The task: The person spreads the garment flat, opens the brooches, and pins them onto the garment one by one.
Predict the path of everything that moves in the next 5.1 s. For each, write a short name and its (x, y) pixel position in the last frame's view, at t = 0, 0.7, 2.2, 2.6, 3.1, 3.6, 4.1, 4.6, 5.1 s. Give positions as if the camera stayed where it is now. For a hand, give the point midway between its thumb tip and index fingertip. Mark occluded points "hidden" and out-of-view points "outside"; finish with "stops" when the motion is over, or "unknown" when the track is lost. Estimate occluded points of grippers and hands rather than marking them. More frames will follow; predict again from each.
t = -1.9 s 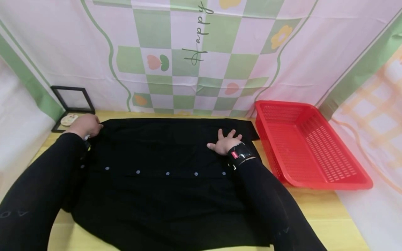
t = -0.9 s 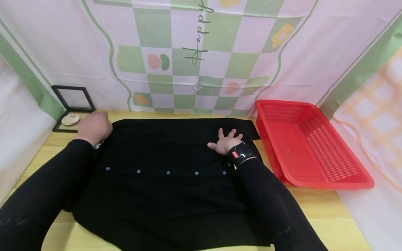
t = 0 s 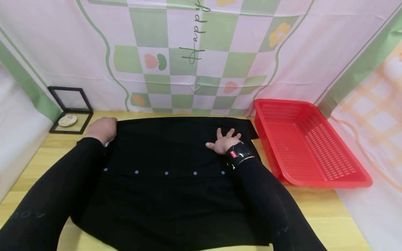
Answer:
left hand: (122, 127) (163, 138) (136, 181) (128, 183) (123, 186) (129, 208) (138, 233) (136, 200) (135, 178)
right hand: (221, 136) (221, 136) (231, 174) (237, 182) (242, 196) (251, 219) (255, 233) (257, 186) (239, 204)

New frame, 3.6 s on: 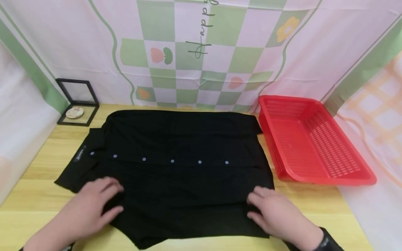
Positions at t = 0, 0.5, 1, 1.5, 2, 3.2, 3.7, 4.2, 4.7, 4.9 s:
left hand: (135, 200) (143, 223) (142, 192) (140, 171) (143, 154) (146, 210) (148, 232) (136, 199) stops
right hand: (253, 213) (257, 228) (260, 181) (242, 199) (260, 186) (288, 221) (287, 236) (299, 219) (303, 195) (301, 201)

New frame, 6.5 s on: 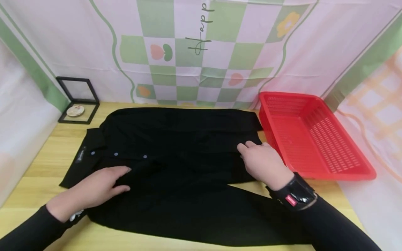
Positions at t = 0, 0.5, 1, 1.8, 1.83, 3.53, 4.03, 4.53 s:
left hand: (139, 182) (129, 196) (155, 205) (144, 219) (143, 217) (74, 177) (84, 187) (134, 228)
right hand: (251, 156) (265, 190) (265, 190) (264, 212) (263, 210) (261, 206) (263, 203) (264, 231)

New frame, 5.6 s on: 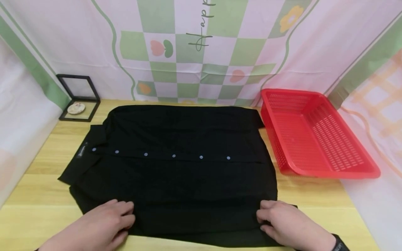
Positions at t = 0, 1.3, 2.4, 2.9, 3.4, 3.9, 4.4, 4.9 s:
left hand: (140, 232) (144, 203) (152, 219) (143, 200) (152, 173) (152, 177) unknown
right hand: (268, 228) (280, 207) (265, 201) (258, 203) (242, 178) (272, 198) (279, 214) (291, 225)

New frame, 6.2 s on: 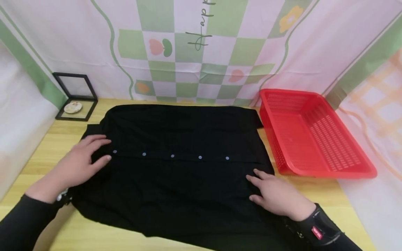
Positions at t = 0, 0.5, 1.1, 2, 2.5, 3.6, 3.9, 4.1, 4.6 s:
left hand: (117, 147) (107, 138) (118, 124) (80, 190) (73, 189) (129, 160) (153, 132) (148, 128) (147, 128)
right hand: (256, 188) (255, 187) (254, 188) (254, 188) (255, 188) (241, 171) (215, 137) (224, 127) unknown

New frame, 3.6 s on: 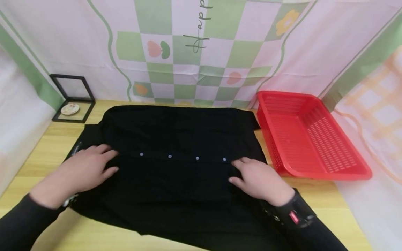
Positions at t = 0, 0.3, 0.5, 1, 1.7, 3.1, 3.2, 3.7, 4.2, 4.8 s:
round cream brooch: (70, 109) (70, 109) (70, 109) (70, 109) hidden (74, 108) (75, 106) (105, 100) (147, 121) (187, 139)
left hand: (126, 162) (151, 134) (145, 129) (145, 130) (92, 111) (81, 109) (84, 105) (118, 101) (155, 120) (191, 146)
right hand: (239, 172) (213, 138) (222, 128) unknown

